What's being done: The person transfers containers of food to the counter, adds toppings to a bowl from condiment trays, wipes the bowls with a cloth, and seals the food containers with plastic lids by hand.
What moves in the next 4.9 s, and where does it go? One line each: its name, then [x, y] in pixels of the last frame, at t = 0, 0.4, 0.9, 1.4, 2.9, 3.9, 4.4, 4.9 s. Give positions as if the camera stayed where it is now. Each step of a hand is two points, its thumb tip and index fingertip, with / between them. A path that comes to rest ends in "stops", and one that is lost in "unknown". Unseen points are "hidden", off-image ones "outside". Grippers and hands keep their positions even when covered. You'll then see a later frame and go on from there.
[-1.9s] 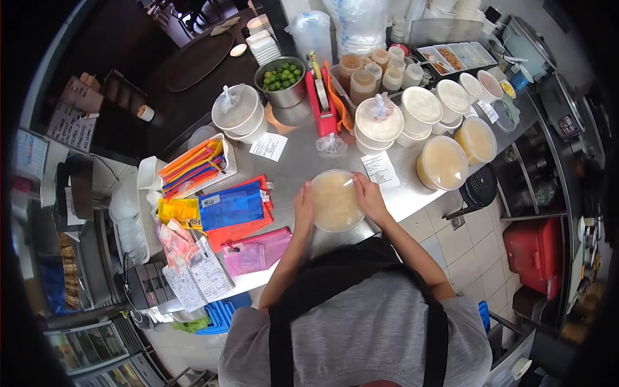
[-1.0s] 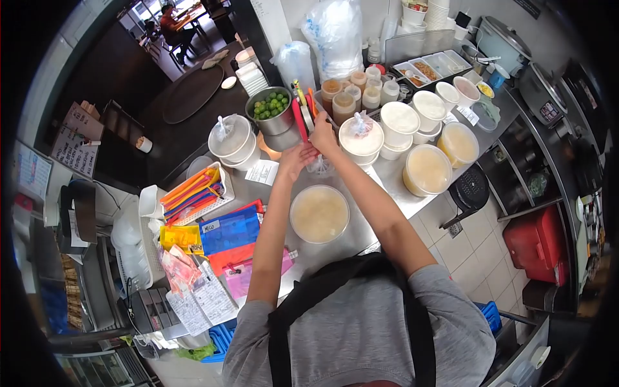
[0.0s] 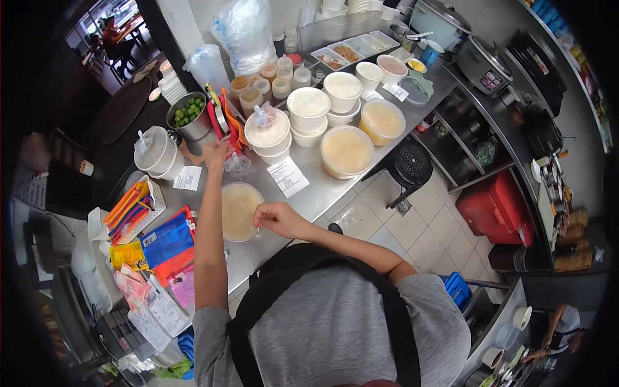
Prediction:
strip of clear tape: [242, 192] [243, 184] [247, 179] [246, 180] [264, 159] [337, 157] [341, 151] [343, 149]
left hand: [227, 141]/[228, 144] [223, 140]/[224, 143] [221, 141]/[223, 144] [225, 142]/[222, 144] [224, 126]/[215, 124] [315, 148]/[306, 146] [331, 165]/[320, 160] [338, 143]/[323, 132]
right hand: [262, 224]/[259, 224] [277, 216]/[274, 217] [287, 204]/[284, 204] [288, 203]/[283, 204] [335, 176]/[329, 177] [375, 154]/[369, 155] [366, 136]/[363, 125] [348, 137]/[346, 119]

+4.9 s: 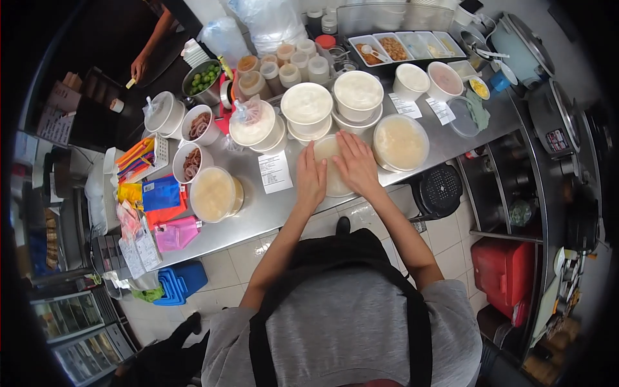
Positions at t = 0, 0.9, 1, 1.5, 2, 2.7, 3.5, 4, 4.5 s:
strip of clear tape: hidden hidden hidden [206, 110] [169, 161] [203, 169] [416, 144] [419, 141] [436, 135]
left hand: [322, 161]/[311, 143] [249, 187]/[257, 180] [218, 160]/[225, 157] [206, 119]/[215, 125] [211, 117]/[220, 123] [190, 109]/[195, 103] [406, 111]/[406, 100] [404, 111]/[400, 101] [403, 115]/[394, 107]
right hand: [337, 157]/[343, 135] [342, 159]/[340, 145] [289, 175]/[282, 164] [215, 116]/[221, 103] [183, 191]/[181, 185] [233, 222]/[229, 215] [407, 185]/[402, 181] [411, 173]/[407, 173] [448, 153]/[446, 154]

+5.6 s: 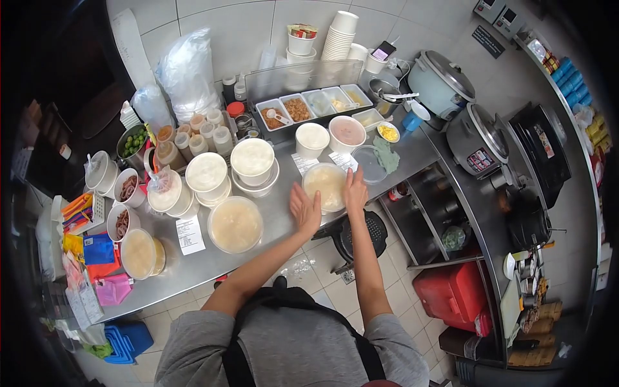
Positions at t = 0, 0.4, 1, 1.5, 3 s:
strip of clear tape: [326, 187] [326, 183] [315, 191] [256, 205] [256, 205]
left hand: [318, 193]/[299, 183] [330, 181]/[319, 159] [330, 191]/[317, 165] [137, 196]/[142, 195] [142, 187]/[147, 189]
right hand: [349, 173]/[359, 169] [332, 177]/[341, 163] [336, 173]/[340, 159] [140, 216]/[136, 209] [113, 267]/[111, 261]

